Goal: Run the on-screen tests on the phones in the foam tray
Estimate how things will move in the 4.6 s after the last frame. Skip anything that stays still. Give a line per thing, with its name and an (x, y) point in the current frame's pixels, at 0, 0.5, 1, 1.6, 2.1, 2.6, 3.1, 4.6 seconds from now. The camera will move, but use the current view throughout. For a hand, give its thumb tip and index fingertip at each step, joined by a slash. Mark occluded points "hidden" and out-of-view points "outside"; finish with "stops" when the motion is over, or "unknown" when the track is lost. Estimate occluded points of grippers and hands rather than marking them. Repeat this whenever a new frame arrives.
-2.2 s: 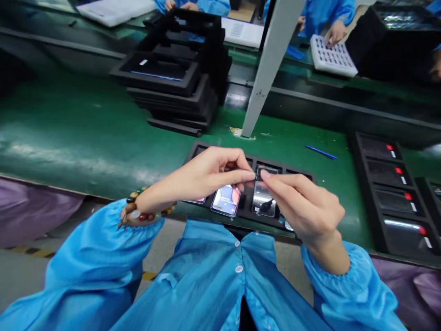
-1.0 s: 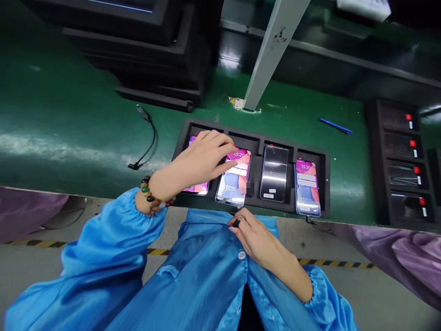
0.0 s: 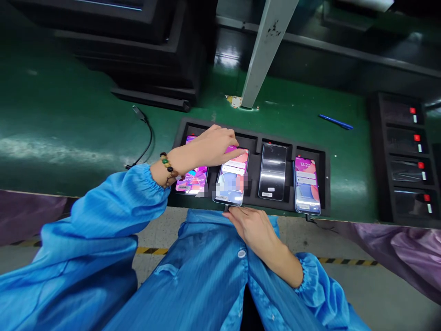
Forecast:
short black adapter cable: (150, 140) (123, 148) (84, 160) outside (193, 206) (192, 200) stops
left hand: (243, 152)/(237, 149) (180, 123)/(176, 124) (79, 133)/(89, 150) (156, 230)/(168, 226) (198, 136)/(199, 135) (200, 134)/(199, 142) (197, 154)/(199, 136) (181, 149)/(191, 147)
right hand: (223, 215)/(232, 221) (241, 212)/(244, 207) (176, 217)/(165, 215) outside (189, 216)/(202, 217) (190, 209)/(201, 212) (192, 214)/(200, 203) (349, 183)/(322, 170)

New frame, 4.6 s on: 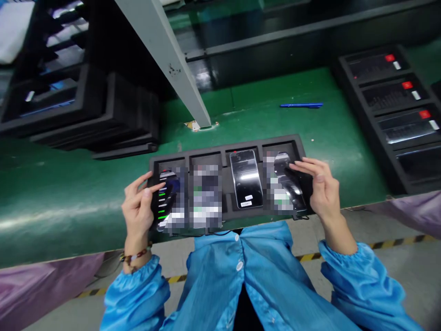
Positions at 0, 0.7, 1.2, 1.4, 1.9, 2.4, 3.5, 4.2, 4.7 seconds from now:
left hand: (149, 192)/(162, 184) (193, 206)/(199, 195) (156, 199)/(163, 189) (160, 206)/(166, 198) (186, 206)/(191, 196) (195, 195)/(200, 184) (160, 190)/(168, 180) (148, 202)/(160, 192) (150, 201)/(162, 192)
right hand: (317, 175)/(293, 165) (285, 180)/(274, 166) (313, 184)/(293, 171) (309, 184)/(288, 176) (311, 186)/(287, 175) (303, 179)/(285, 167) (292, 185)/(280, 170) (218, 196)/(202, 187) (213, 208)/(197, 201)

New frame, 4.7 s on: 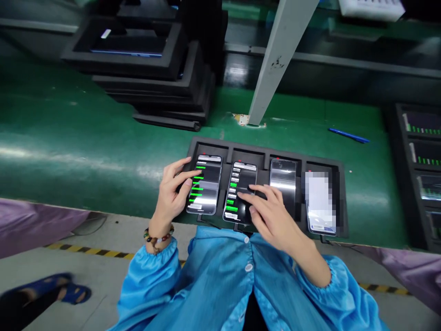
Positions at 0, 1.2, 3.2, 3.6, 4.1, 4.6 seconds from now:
left hand: (191, 178)/(200, 173) (190, 178)/(201, 171) (187, 165)/(187, 152) (184, 159)/(186, 149) unknown

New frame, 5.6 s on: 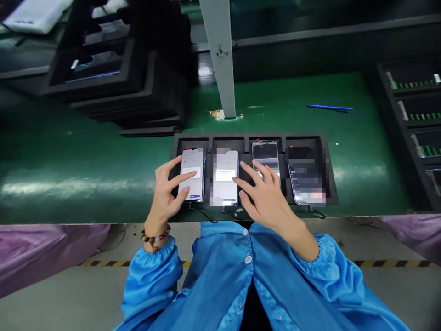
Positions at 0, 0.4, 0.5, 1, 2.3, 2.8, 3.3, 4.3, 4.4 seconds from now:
short black adapter cable: (234, 217) (234, 217) (234, 217) (234, 217) (234, 217) (234, 217) (234, 217) (234, 204) (230, 206)
short black adapter cable: (203, 212) (203, 212) (203, 212) (203, 212) (203, 212) (203, 212) (210, 206) (189, 214) (174, 210)
short black adapter cable: (317, 213) (317, 213) (317, 213) (317, 213) (317, 213) (317, 213) (323, 200) (233, 203) (230, 205)
left hand: (189, 185)/(195, 175) (186, 182)/(192, 170) (181, 179)/(188, 168) (169, 171)/(176, 163) unknown
right hand: (242, 192)/(232, 179) (330, 186)/(321, 169) (348, 196)/(338, 189) (309, 210)/(316, 209) (336, 174)/(331, 188) (347, 187)/(340, 191) (312, 191)/(311, 192) (236, 203)/(230, 202) (233, 203)/(227, 200)

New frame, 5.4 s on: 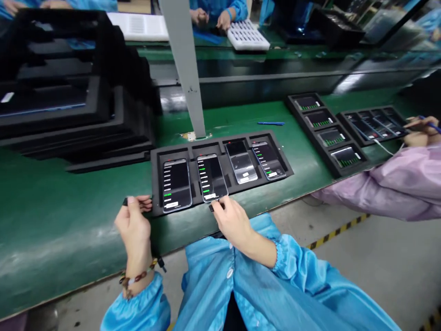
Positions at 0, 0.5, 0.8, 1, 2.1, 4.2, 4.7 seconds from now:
black foam tray with four phones: (223, 171) (223, 171) (223, 171) (223, 171) (223, 171) (223, 171) (225, 182)
short black adapter cable: (213, 209) (207, 206) (224, 223) (235, 225) (214, 136) stops
short black adapter cable: (136, 204) (132, 202) (195, 206) (225, 208) (214, 136) stops
short black adapter cable: (213, 209) (207, 206) (224, 223) (235, 225) (214, 136) stops
right hand: (217, 209)/(213, 206) (207, 212)/(212, 210) (229, 236)/(216, 222) (238, 234)/(227, 214) (234, 136)/(229, 139) (285, 158)/(277, 162) (285, 146)/(278, 158)

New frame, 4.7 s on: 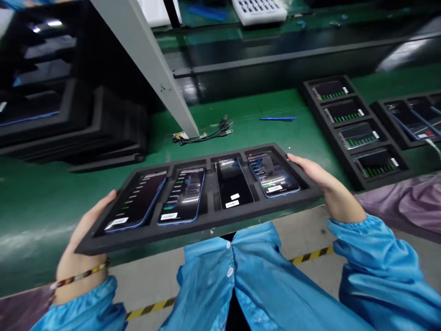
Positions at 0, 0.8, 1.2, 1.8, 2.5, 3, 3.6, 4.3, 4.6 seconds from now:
right hand: (287, 153)/(280, 164) (274, 186)/(264, 178) (254, 191)/(243, 181) (256, 192)/(244, 185) (240, 195)/(229, 186) (207, 221)/(195, 216) (273, 183)/(262, 183) (275, 182)/(264, 180) (275, 180)/(265, 172)

